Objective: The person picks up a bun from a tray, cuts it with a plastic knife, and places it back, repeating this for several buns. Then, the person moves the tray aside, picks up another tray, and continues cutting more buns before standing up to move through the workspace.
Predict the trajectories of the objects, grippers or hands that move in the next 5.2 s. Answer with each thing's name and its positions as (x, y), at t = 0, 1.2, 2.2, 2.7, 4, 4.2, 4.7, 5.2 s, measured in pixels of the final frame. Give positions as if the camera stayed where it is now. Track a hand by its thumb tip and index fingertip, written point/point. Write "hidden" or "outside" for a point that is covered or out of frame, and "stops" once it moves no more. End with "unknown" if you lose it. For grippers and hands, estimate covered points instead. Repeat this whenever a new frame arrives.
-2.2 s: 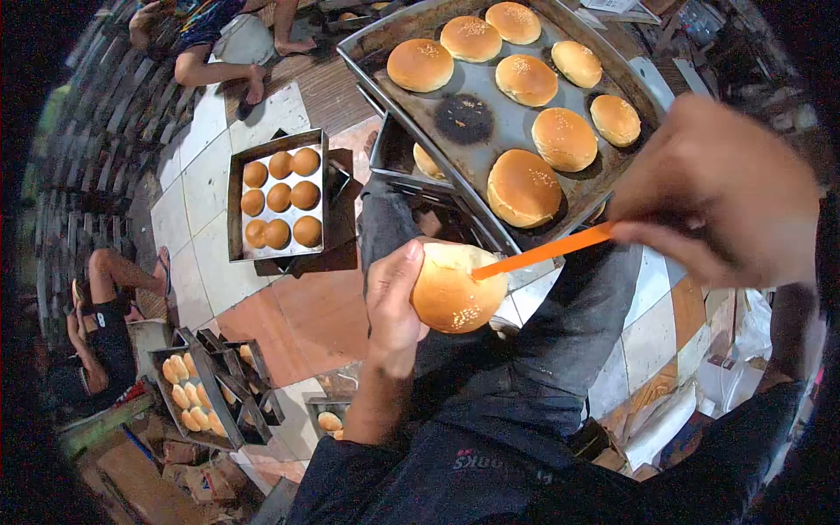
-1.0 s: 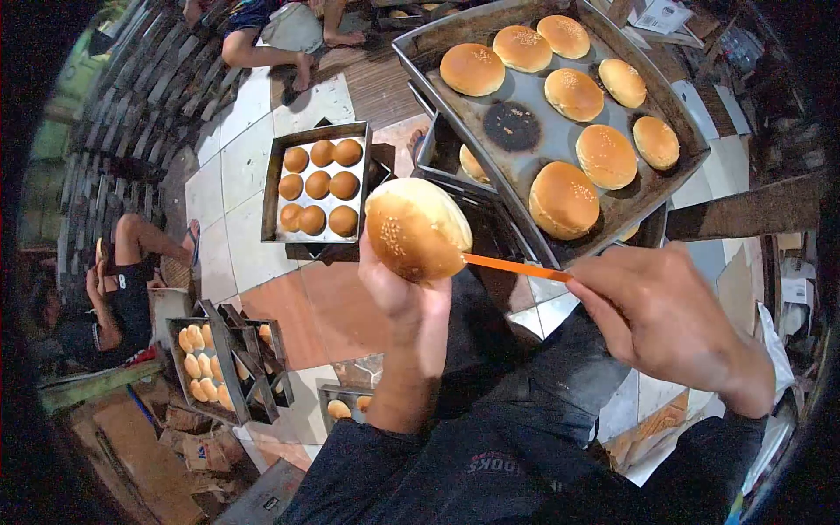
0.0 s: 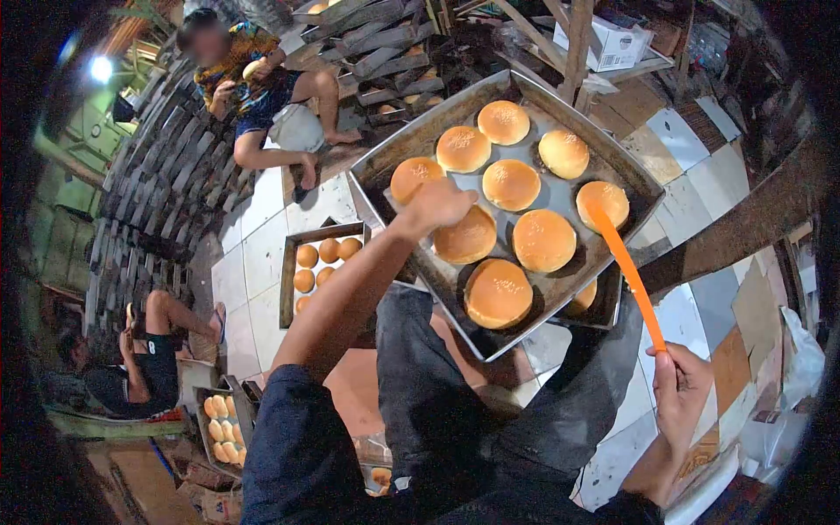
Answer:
orange plastic knife: (630, 273) (575, 275) (459, 312) (491, 307) (446, 370) (452, 376) (438, 379) (406, 374)
sesame bun: (415, 177) (323, 260) (420, 394) (414, 384) (381, 386) (389, 395) (415, 399) (402, 378)
left hand: (465, 190)/(453, 197) (301, 236)/(315, 222) (381, 353)/(421, 353) (364, 384)/(398, 343) (348, 361)/(380, 356) (365, 369)/(393, 368) (393, 368)/(420, 375) (361, 350)/(390, 350)
right hand: (664, 351)/(655, 353) (598, 353)/(587, 357) (452, 418)/(468, 378) (462, 393)/(474, 360) (534, 368)/(520, 354) (541, 362)/(526, 351) (508, 366)/(506, 363) (464, 375)/(463, 371)

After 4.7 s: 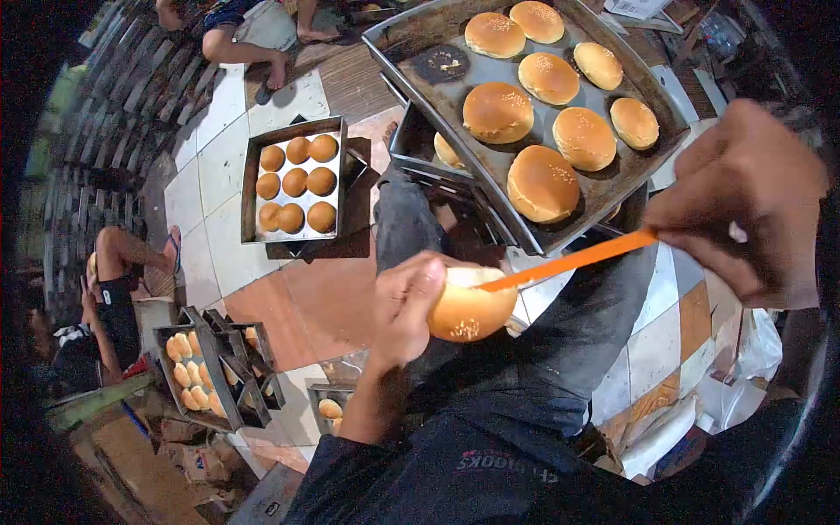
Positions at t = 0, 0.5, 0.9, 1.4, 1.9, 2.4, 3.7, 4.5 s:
orange plastic knife: (567, 262) (538, 253) (537, 252) (516, 255) (481, 253) (632, 153) (673, 150) (588, 136)
sesame bun: (471, 304) (448, 277) (425, 264) (403, 238) (383, 219) (401, 49) hidden (439, 63)
sesame bun: (495, 34) (495, 34) (495, 34) (495, 34) (495, 34) (495, 34) (478, 35) (474, 266)
left hand: (444, 262)/(473, 272) (390, 241)/(428, 241) (358, 237)/(392, 219) (344, 222)/(374, 196) (325, 215)/(346, 185) (372, 14)/(392, 20) (432, 15)/(456, 13) (399, 235)/(451, 216)
right hand: (674, 238)/(677, 233) (644, 246)/(648, 239) (651, 253)/(645, 241) (618, 268)/(612, 260) (573, 281)/(570, 268) (694, 234)/(691, 224) (685, 247)/(675, 236) (615, 250)/(591, 230)

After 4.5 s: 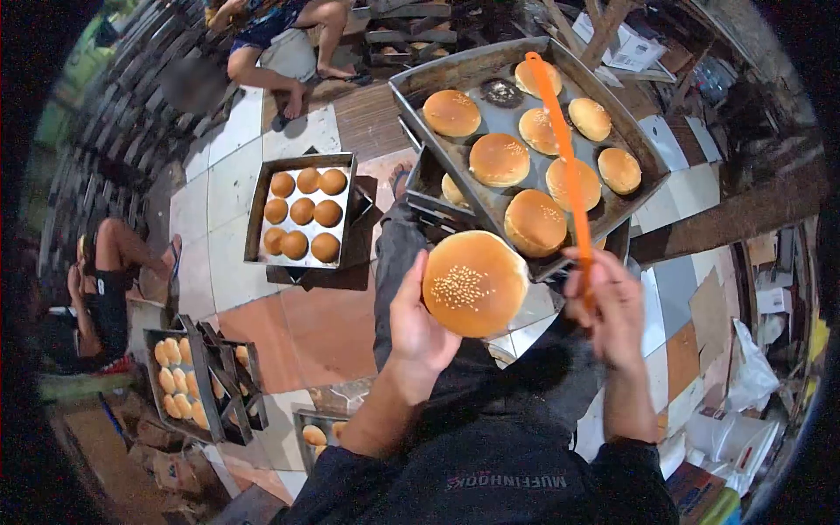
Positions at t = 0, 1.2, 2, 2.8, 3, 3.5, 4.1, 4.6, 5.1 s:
orange plastic knife: (571, 177) (577, 290) (549, 262) (526, 271) (519, 269) (488, 272) (589, 209) (660, 222) (643, 233)
sesame bun: (475, 283) (490, 330) (460, 295) (442, 273) (430, 268) (384, 247) (394, 128) (494, 95) (494, 95)
left hand: (415, 253)/(459, 240) (486, 290)/(485, 303) (412, 253)/(444, 258) (386, 246)/(418, 233) (376, 248)/(404, 228) (348, 239)/(372, 214) (362, 108)/(390, 101) (517, 60)/(499, 61) (535, 54)/(535, 64)
right hand: (592, 267)/(573, 253) (668, 267)/(672, 259) (624, 256)/(635, 248) (605, 277)/(612, 270) (595, 281)/(607, 273) (569, 297)/(569, 283) (657, 263)/(658, 250) (690, 273)/(688, 271) (676, 278)/(676, 273)

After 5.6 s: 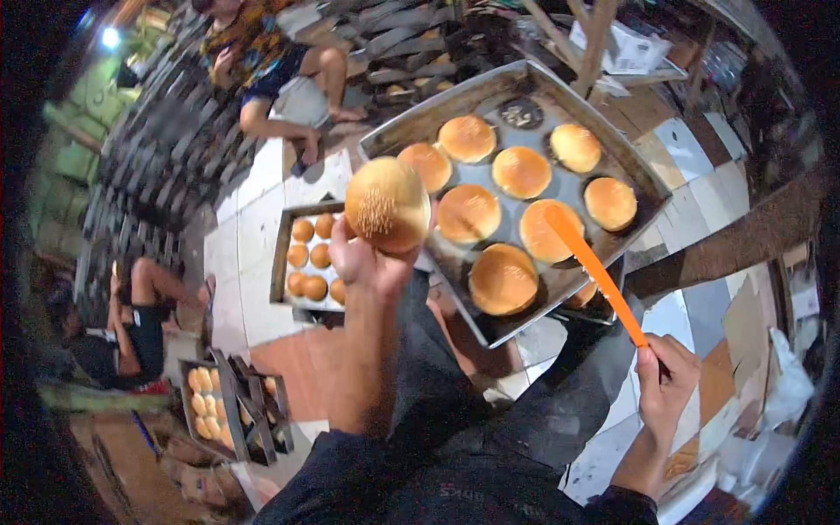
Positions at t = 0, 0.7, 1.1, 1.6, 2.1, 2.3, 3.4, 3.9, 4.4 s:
orange plastic knife: (600, 276) (424, 338) (429, 366) (505, 384) (682, 326) (723, 304) (689, 301) (625, 305) (539, 307)
sesame bun: (387, 205) (375, 350) (376, 376) (485, 365) (515, 336) (509, 343) (472, 392) (464, 404) (473, 368)
left hand: (353, 200)/(383, 172) (324, 328)/(347, 319) (340, 347)/(368, 355) (480, 389)/(488, 371) (500, 358)/(504, 346) (501, 367)/(504, 355) (462, 410)/(486, 354) (456, 439)/(464, 351) (431, 340)/(464, 329)
right hand: (642, 345)/(642, 337) (512, 367)/(512, 356) (530, 376)/(530, 370) (587, 376)/(595, 363) (718, 351)/(709, 342) (692, 337)/(681, 331) (634, 361)/(631, 352) (508, 388)/(510, 370) (513, 375)/(521, 354)

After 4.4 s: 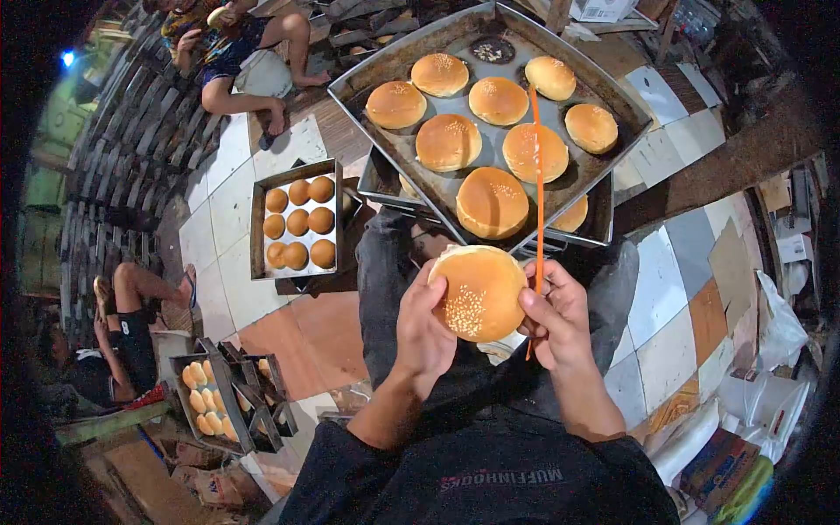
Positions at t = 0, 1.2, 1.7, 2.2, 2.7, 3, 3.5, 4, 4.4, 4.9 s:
orange plastic knife: (539, 217) (491, 290) (493, 278) (483, 276) (454, 275) (439, 279) (416, 281) (426, 280) (664, 177) (672, 214)
sesame bun: (478, 293) (411, 318) (437, 317) (423, 305) (403, 282) (384, 273) (357, 262) (343, 245) (417, 74) (482, 42)
left hand: (429, 265)/(462, 252) (376, 289)/(402, 288) (400, 285)/(429, 291) (372, 276)/(406, 275) (343, 268)/(368, 250) (330, 267)/(349, 242) (309, 260)/(325, 232) (303, 244)/(317, 216) (389, 52)/(407, 46) (474, 10)/(456, 3)
right hand: (523, 293)/(527, 271) (621, 264)/(603, 251) (597, 243)/(592, 241) (584, 246)/(584, 236) (559, 270)/(549, 256) (534, 283)/(525, 272) (500, 301)/(499, 289) (511, 304)/(500, 282) (686, 258)/(680, 245) (679, 271)/(676, 263)

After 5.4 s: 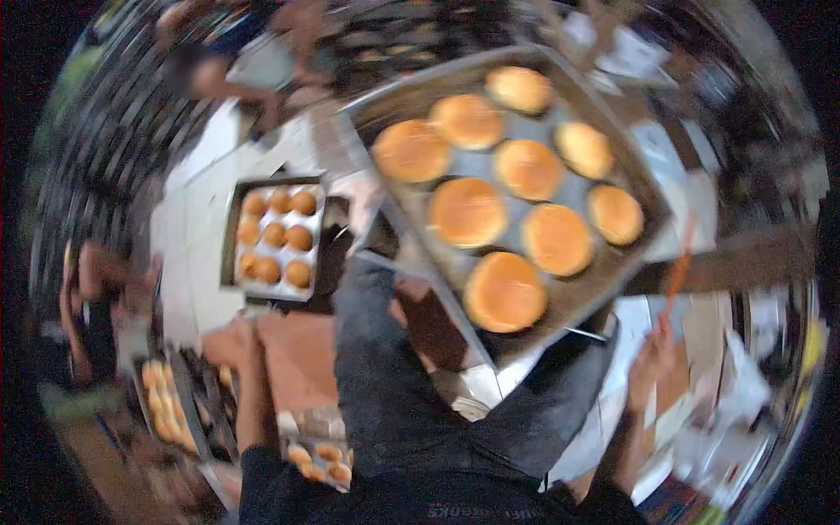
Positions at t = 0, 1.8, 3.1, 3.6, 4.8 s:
orange plastic knife: (677, 276) (615, 404) (650, 390) (642, 451) (598, 332)
metal baking tray of buns: (274, 236) (542, 172) (534, 177) stops
sesame bun: hidden (400, 260) (460, 165) outside (438, 403)
left hand: (242, 303)/(249, 305) (262, 317)/(286, 284) (443, 203)/(465, 113) outside/(625, 448) (370, 385)/(425, 354)
right hand: (652, 329)/(656, 316) (598, 426)/(599, 423) (626, 419)/(628, 413) (637, 465)/(641, 426) (579, 439)/(560, 417)

